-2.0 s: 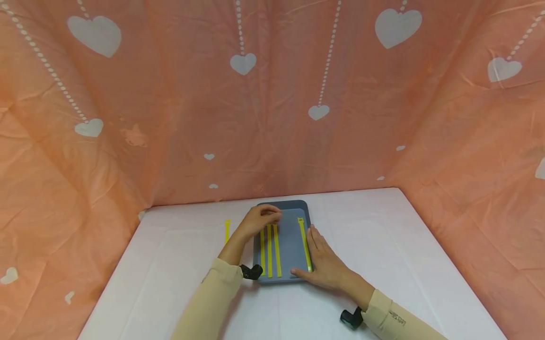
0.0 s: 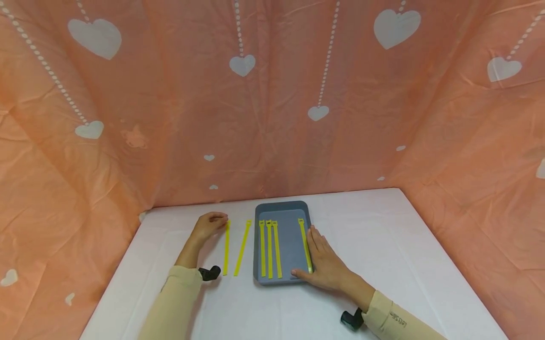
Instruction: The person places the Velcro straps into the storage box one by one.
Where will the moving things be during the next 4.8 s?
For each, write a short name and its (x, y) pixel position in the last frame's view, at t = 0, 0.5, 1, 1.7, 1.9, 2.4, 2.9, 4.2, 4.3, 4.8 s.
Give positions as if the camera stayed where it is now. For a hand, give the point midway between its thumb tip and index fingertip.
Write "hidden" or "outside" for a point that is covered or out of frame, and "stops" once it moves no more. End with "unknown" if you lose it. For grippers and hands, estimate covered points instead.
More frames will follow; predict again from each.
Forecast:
yellow Velcro strap: (227, 247) (227, 247) (227, 247) (223, 246) (224, 246) (224, 245) (224, 244) (218, 242) (218, 242) (219, 235)
left hand: (224, 218) (223, 220) (224, 223) (223, 224) (223, 224) (223, 225) (222, 225) (215, 215) (215, 214) (219, 208)

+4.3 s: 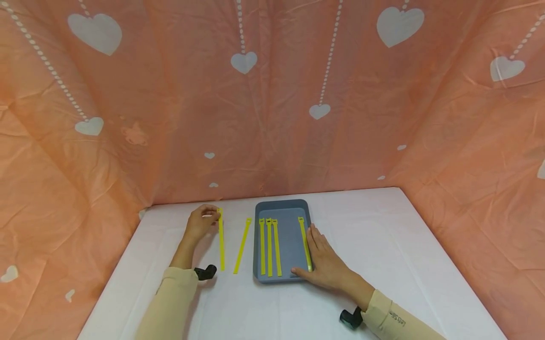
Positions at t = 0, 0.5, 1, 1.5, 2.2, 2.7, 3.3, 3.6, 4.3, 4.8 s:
yellow Velcro strap: (221, 241) (221, 235) (230, 226) (237, 225) (257, 224) (269, 226) (280, 227) (287, 228) (290, 232) (293, 237)
left hand: (215, 212) (219, 206) (224, 200) (233, 197) (254, 195) (265, 197) (275, 199) (281, 199) (284, 204) (285, 210)

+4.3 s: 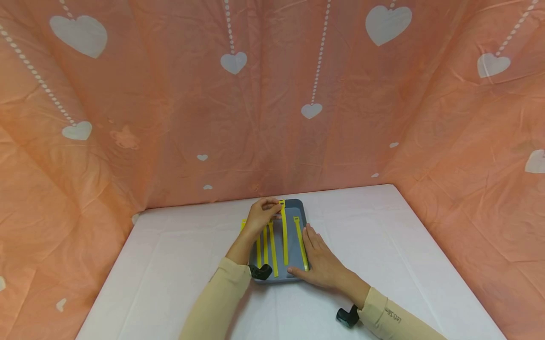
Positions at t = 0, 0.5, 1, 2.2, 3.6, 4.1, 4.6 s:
yellow Velcro strap: (284, 232) (288, 237) (289, 240) stops
left hand: (278, 205) (279, 210) (281, 214) (284, 217) (283, 219) (277, 213) (261, 208)

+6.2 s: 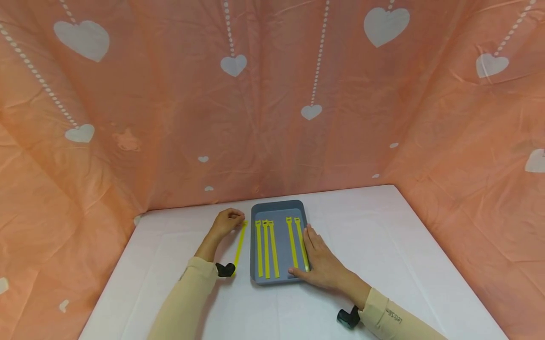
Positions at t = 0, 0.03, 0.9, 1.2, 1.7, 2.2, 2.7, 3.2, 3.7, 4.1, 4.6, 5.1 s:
yellow Velcro strap: (239, 248) (239, 248) (239, 248) (239, 248) (232, 248) (232, 248) (231, 250) (231, 250) (233, 249) (235, 250) (233, 249) (228, 246)

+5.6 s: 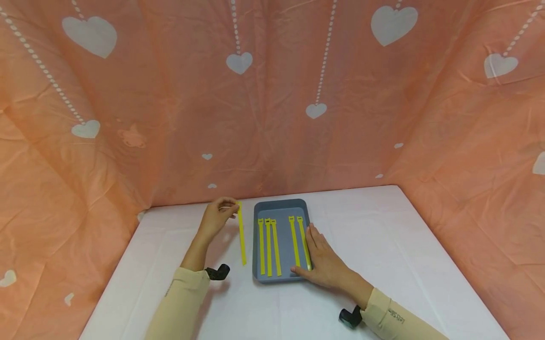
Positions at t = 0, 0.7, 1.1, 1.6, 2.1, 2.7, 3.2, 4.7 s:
yellow Velcro strap: (242, 234) (245, 218) (252, 214) (266, 216) (277, 223) (285, 231) (285, 238) (286, 245)
left hand: (235, 204) (236, 191) (242, 187) (257, 190) (269, 197) (277, 204) (278, 208) (280, 219)

